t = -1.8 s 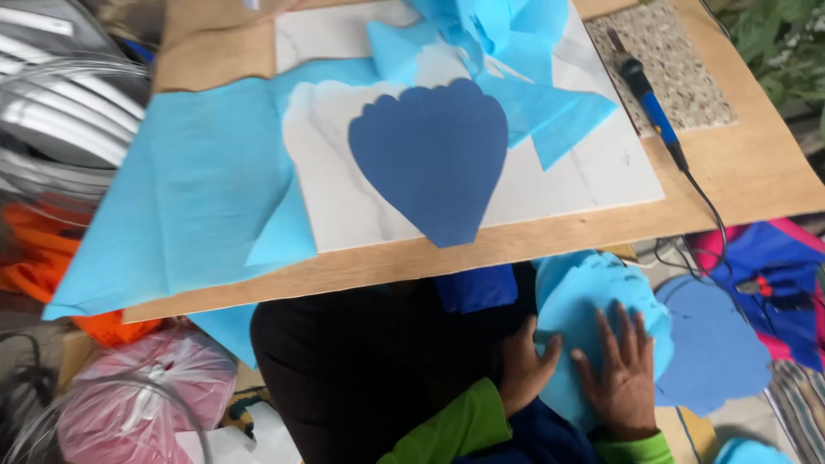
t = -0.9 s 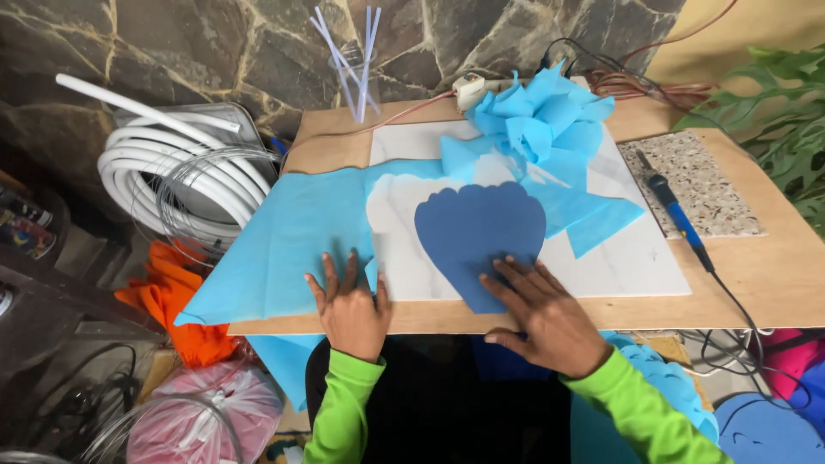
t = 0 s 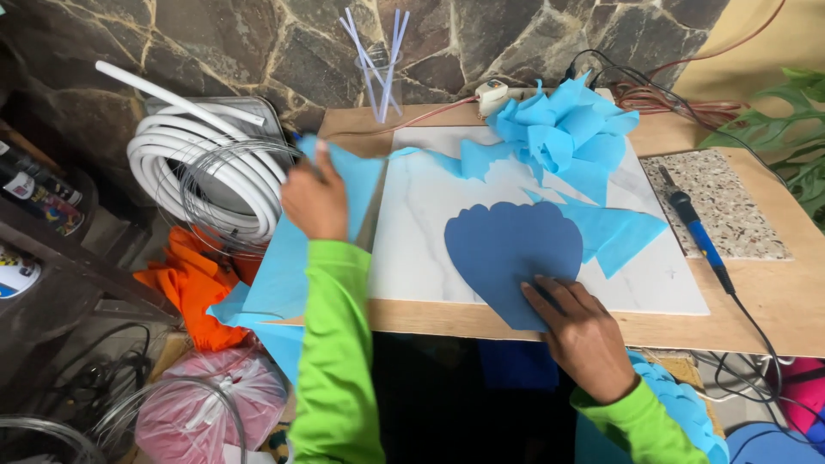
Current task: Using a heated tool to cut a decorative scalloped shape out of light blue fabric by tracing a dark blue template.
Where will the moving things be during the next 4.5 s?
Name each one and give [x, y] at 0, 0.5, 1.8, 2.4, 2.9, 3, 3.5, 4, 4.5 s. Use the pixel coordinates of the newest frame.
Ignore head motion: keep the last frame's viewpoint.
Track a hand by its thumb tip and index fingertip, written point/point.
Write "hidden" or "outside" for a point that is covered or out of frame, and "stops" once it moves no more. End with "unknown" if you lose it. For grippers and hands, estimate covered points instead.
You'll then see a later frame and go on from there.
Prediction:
light blue fabric sheet: [297, 245] [327, 239] [327, 239] [375, 204] [387, 261] [387, 260] [395, 253] [399, 239] [392, 216]
left hand: [321, 145]/[316, 178] [458, 245]/[459, 215] [276, 319]/[275, 313] [246, 244]/[248, 241] [213, 354]/[204, 374] [219, 330]/[211, 363] [442, 276]/[430, 242] [450, 262]/[440, 227] [456, 231]/[446, 200]
right hand: [553, 330]/[526, 284] [492, 208]/[441, 241] [373, 230]/[364, 236] [547, 212]/[556, 214] [556, 281]/[551, 269] [556, 280]/[556, 262] [520, 196]/[515, 183] [581, 81]/[605, 53] [558, 306]/[549, 257]

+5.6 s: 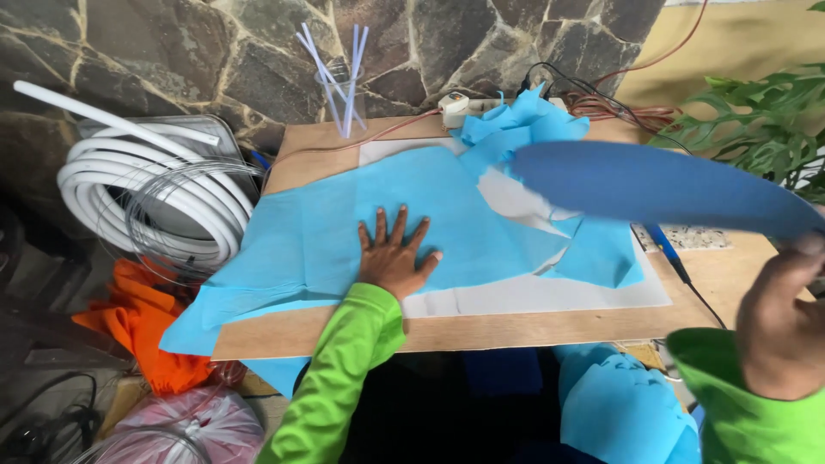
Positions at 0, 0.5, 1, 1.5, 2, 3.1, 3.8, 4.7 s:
dark blue scalloped template: hidden [418, 224] [430, 226] stops
left hand: [438, 252]/[426, 218] [373, 222]/[358, 205] [413, 250]/[390, 223] [404, 249]/[391, 223] [395, 247]/[387, 223] [395, 247]/[386, 221] [395, 248]/[386, 221] [393, 244]/[380, 214]

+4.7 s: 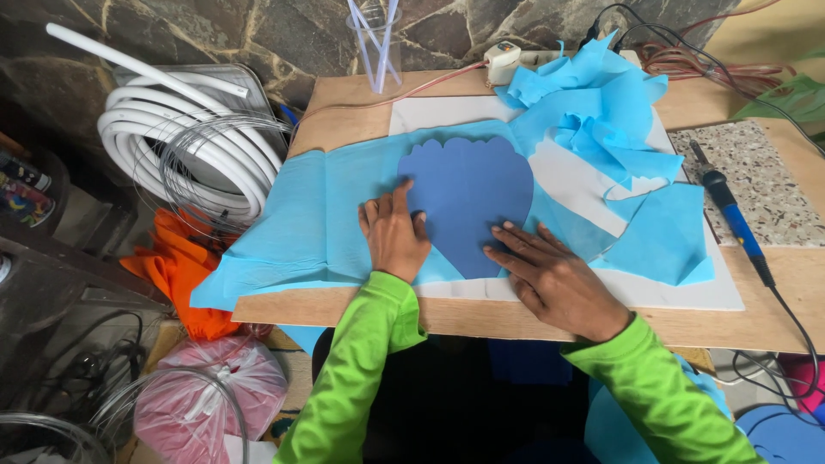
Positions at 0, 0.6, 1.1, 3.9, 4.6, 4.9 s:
blue and black soldering iron: [730, 209] [730, 209] [730, 209] hidden [605, 192] [601, 193]
left hand: [421, 217]/[408, 184] [418, 217]/[407, 185] [414, 225]/[392, 194] [493, 262]/[518, 223] [498, 266]/[517, 222] [499, 266]/[517, 224]

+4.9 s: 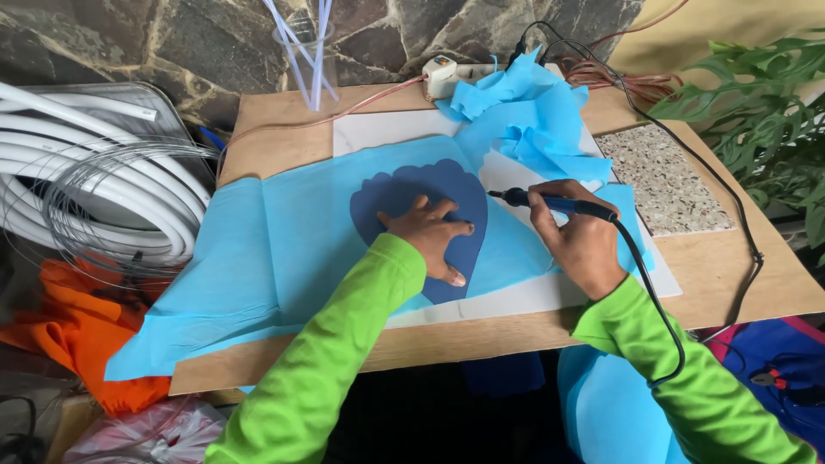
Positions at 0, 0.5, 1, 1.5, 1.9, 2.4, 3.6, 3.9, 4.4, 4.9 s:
blue and black soldering iron: [552, 202] [539, 227] [522, 269] [512, 298] [498, 321] [479, 353] [458, 397] [474, 404] [525, 255] [519, 250]
right hand: [534, 194]/[537, 192] [520, 214]/[525, 215] [511, 252]/[518, 251] [507, 274]/[513, 273] [501, 292]/[509, 293] [497, 321]/[499, 317] [495, 363]/[496, 359] [513, 367]/[515, 352] [524, 294]/[526, 302] [512, 315]/[520, 294]

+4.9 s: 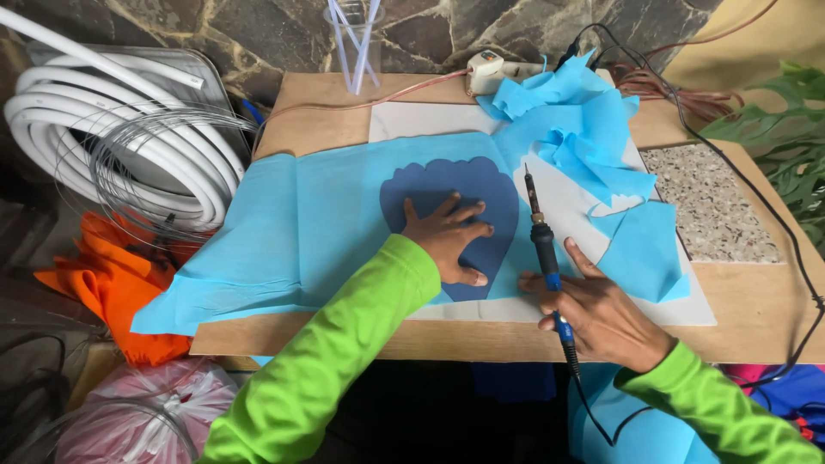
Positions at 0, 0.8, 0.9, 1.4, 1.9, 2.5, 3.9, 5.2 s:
blue and black soldering iron: [548, 262] [593, 233] [587, 236] [579, 233] [571, 233] [565, 265] [527, 333] [579, 350]
right hand: [530, 327]/[542, 306] [575, 234]/[590, 224] [568, 234]/[579, 219] [561, 230]/[571, 218] [550, 226]/[560, 219] [549, 253]/[557, 251] [511, 321]/[517, 320] [558, 364]/[570, 327]

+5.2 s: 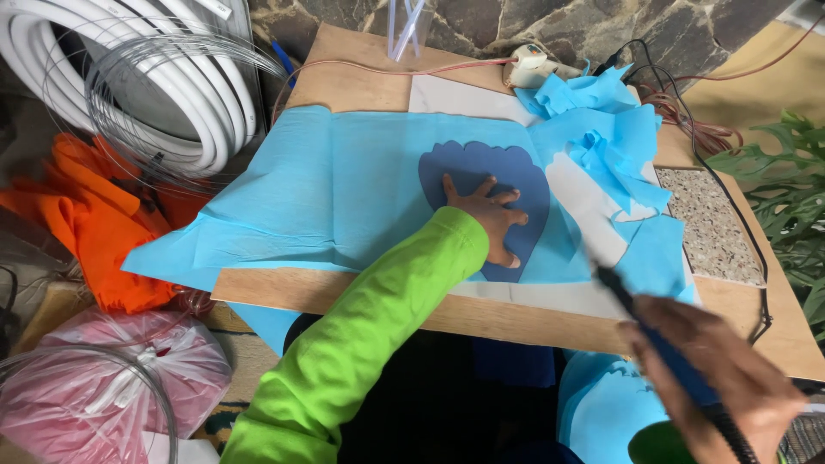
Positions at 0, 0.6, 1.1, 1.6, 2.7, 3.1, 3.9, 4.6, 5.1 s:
blue and black soldering iron: [651, 333] [593, 258] [599, 253] [647, 257] [696, 226] [658, 192] [641, 191] [631, 199] [629, 219]
left hand: [516, 268]/[524, 221] [521, 264]/[527, 220] [519, 261]/[527, 223] [519, 265]/[534, 215] [524, 243]/[542, 203] [519, 242]/[541, 204] [521, 242]/[539, 204] [527, 239]/[540, 204] [527, 238]/[542, 203]
right hand: [626, 345]/[644, 311] [575, 299]/[583, 304] [580, 310]/[589, 293] [626, 307]/[624, 279] [686, 259]/[669, 220] [634, 192]/[649, 182] [619, 185]/[626, 178] [613, 189]/[611, 185] [608, 207]/[609, 206]

